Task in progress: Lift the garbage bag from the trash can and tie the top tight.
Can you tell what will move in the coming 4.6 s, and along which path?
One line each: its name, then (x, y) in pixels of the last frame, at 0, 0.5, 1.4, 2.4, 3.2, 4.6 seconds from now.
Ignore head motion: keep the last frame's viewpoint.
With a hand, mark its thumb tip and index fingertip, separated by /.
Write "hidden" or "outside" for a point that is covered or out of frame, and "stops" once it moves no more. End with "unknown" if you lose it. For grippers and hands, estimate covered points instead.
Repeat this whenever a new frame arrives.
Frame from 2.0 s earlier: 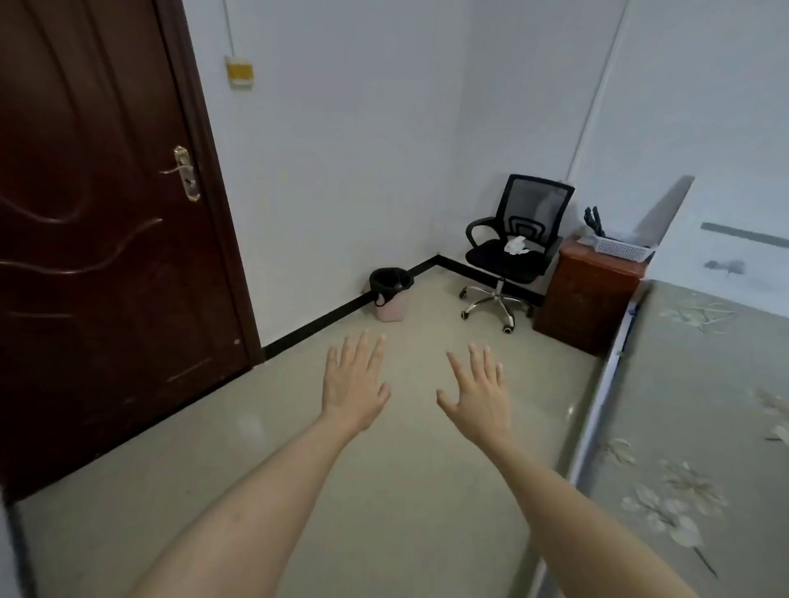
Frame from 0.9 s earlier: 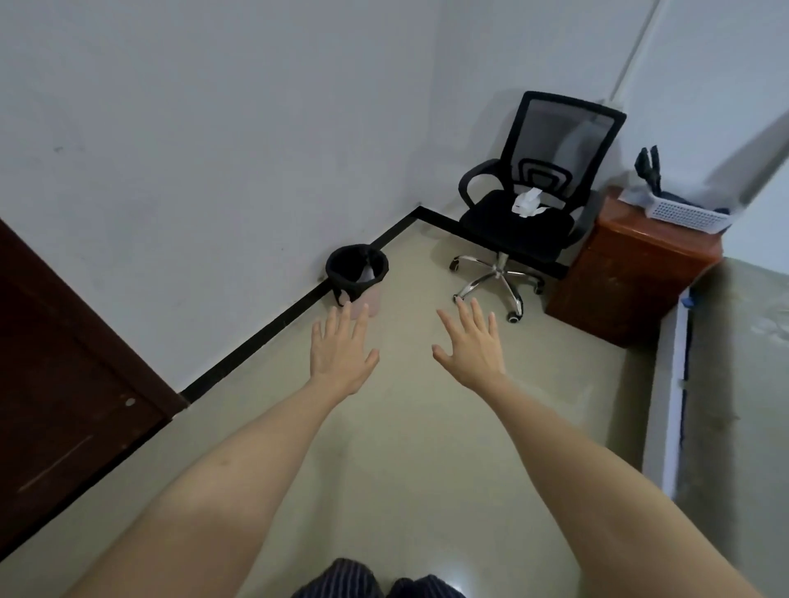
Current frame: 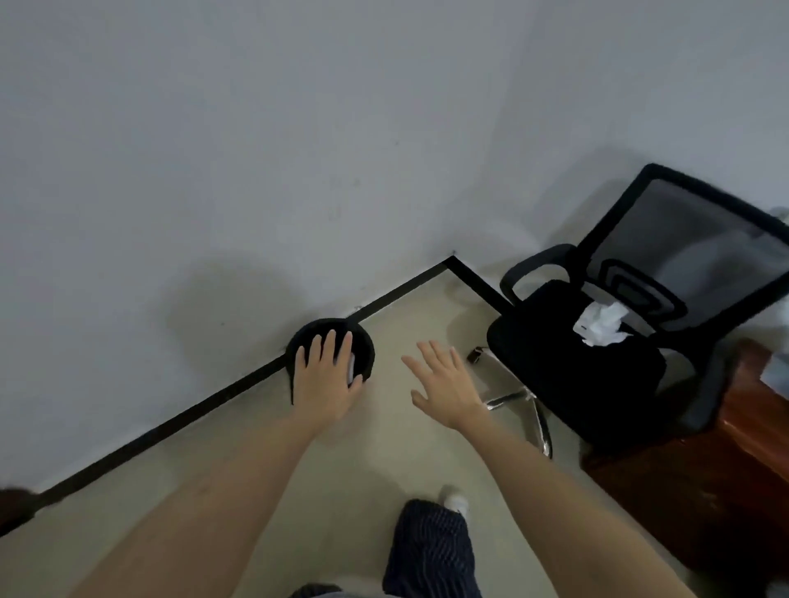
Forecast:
black garbage bag with trash: (357, 346) (357, 346) (357, 346) (339, 359) (347, 354) (342, 361)
left hand: (357, 377)/(344, 335) (383, 364)/(351, 341) (284, 370)/(280, 373) (281, 366)/(285, 364) (314, 318)/(319, 316) (325, 338)/(325, 334)
right hand: (413, 386)/(406, 350) (413, 330)/(392, 317) (359, 314)/(357, 320) (355, 307)/(354, 306) (335, 301)/(330, 302) (331, 335)/(329, 336)

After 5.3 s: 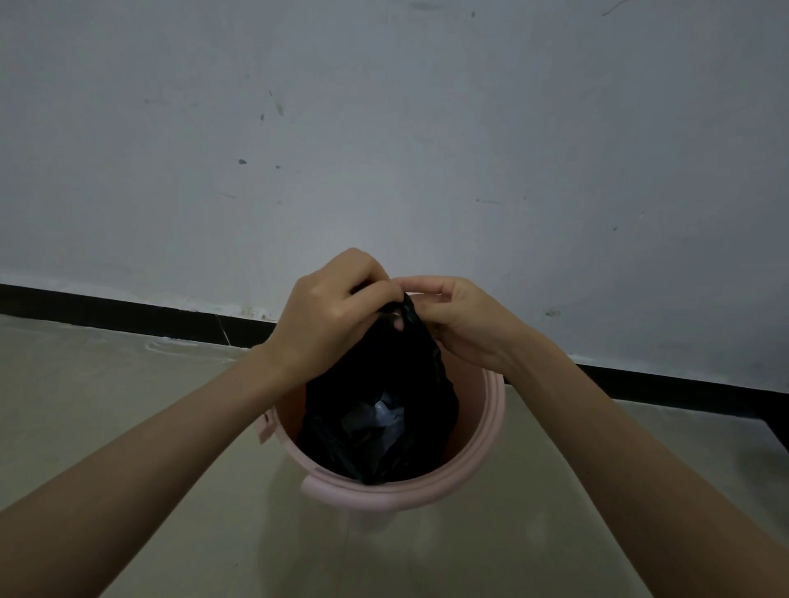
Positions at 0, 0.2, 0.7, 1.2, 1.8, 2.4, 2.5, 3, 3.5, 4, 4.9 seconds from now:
black garbage bag with trash: (380, 397) (381, 395) (380, 393) (393, 337) (387, 386) (379, 425) stops
left hand: (390, 280)/(397, 284) (382, 286)/(392, 287) (307, 300)/(307, 304) (280, 179)/(283, 186) (211, 296)/(211, 301) (406, 266)/(406, 268) (419, 287)/(421, 286) (418, 266)/(412, 267) (409, 311)/(417, 304) (403, 296)/(403, 292) (406, 297)/(408, 289)
right hand: (400, 313)/(382, 295) (413, 296)/(406, 288) (487, 309)/(482, 308) (538, 182)/(534, 183) (563, 339)/(563, 336) (433, 257)/(435, 259) (414, 271)/(408, 275) (417, 279)/(406, 280) (409, 304)/(406, 288) (402, 311)/(412, 280) (419, 299)/(413, 263)

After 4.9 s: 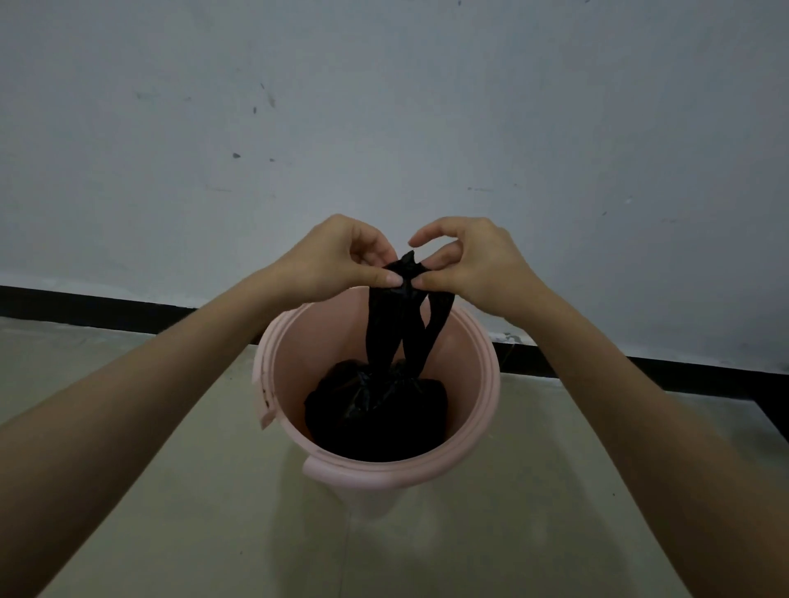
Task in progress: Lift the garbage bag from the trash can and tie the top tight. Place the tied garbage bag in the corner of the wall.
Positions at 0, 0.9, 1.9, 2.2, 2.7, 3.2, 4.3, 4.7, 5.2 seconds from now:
left hand: (400, 280)/(402, 272) (412, 173)/(429, 171) unknown
right hand: (413, 282)/(406, 247) (414, 198)/(403, 177) unknown

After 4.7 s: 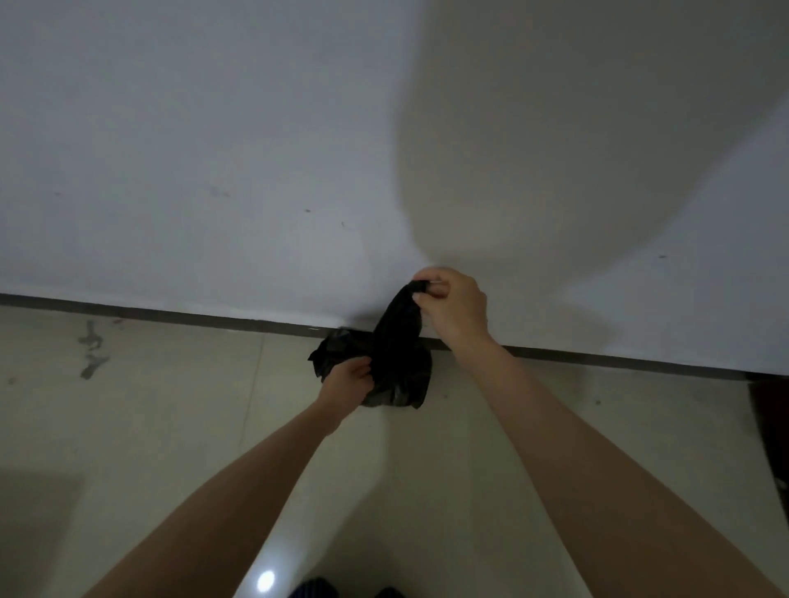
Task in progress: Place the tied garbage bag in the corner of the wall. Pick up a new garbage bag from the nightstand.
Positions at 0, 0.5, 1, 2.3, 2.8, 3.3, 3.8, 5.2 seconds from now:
left hand: (364, 380)/(372, 365) (373, 371)/(370, 330) unknown
right hand: (415, 300)/(410, 283) (470, 335)/(467, 291) unknown

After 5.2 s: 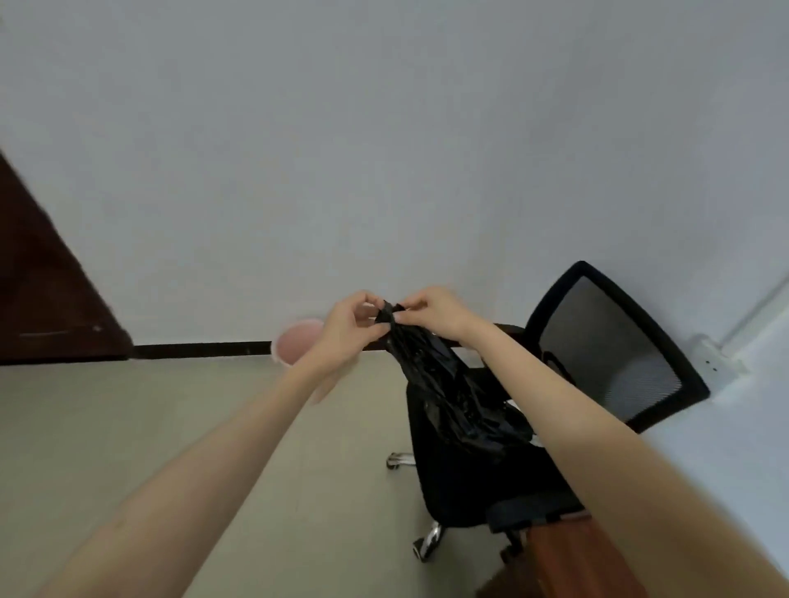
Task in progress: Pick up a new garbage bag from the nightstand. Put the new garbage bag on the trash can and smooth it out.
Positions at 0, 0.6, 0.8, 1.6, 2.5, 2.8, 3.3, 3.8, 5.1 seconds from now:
empty black garbage bag: (454, 388) (230, 361) (233, 330) (286, 304) (299, 353) (305, 354) (299, 345) (305, 356) (309, 361)
left hand: (386, 329)/(385, 314) (207, 301)/(209, 290) (221, 275)/(228, 267) (267, 278)/(276, 276) (281, 342)/(286, 344) (293, 354)/(285, 348) (274, 355)/(273, 356) (263, 365)/(265, 366) (311, 327)/(325, 319)
right hand: (396, 317)/(409, 325) (238, 287)/(229, 281) (247, 267)/(239, 260) (287, 279)/(284, 280) (318, 334)/(310, 334) (322, 357)/(320, 349) (320, 339)/(320, 342) (336, 364)/(333, 364) (342, 382)/(333, 369)

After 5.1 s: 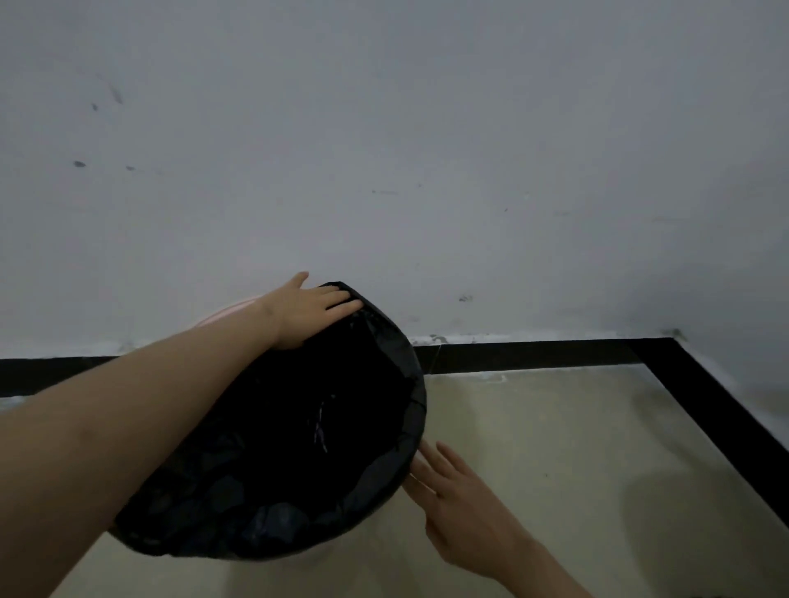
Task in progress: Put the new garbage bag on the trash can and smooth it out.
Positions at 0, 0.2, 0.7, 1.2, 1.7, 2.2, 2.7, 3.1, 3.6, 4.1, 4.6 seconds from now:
empty black garbage bag: (302, 432) (283, 434) (281, 425) (283, 426) (298, 423) (297, 434) (284, 419) (283, 405) (286, 395) (290, 396) (289, 357)
left hand: (315, 321)/(360, 295) (305, 327)/(338, 306) (173, 383)/(200, 343) (115, 347)/(125, 347) (129, 305)/(157, 285) (260, 343)/(270, 284) (111, 498)/(168, 450) (233, 563)/(273, 487) (123, 492)/(228, 469) (175, 499)/(220, 422) (262, 505)/(275, 430)
right hand: (435, 532)/(396, 473) (490, 406)/(464, 414) (311, 357)/(299, 304) (292, 352)/(269, 301) (309, 342)/(287, 297) (300, 331)/(291, 284) (387, 430)/(374, 375) (331, 572)/(308, 501) (316, 568)/(282, 512) (376, 446)/(360, 391) (354, 488)/(340, 429)

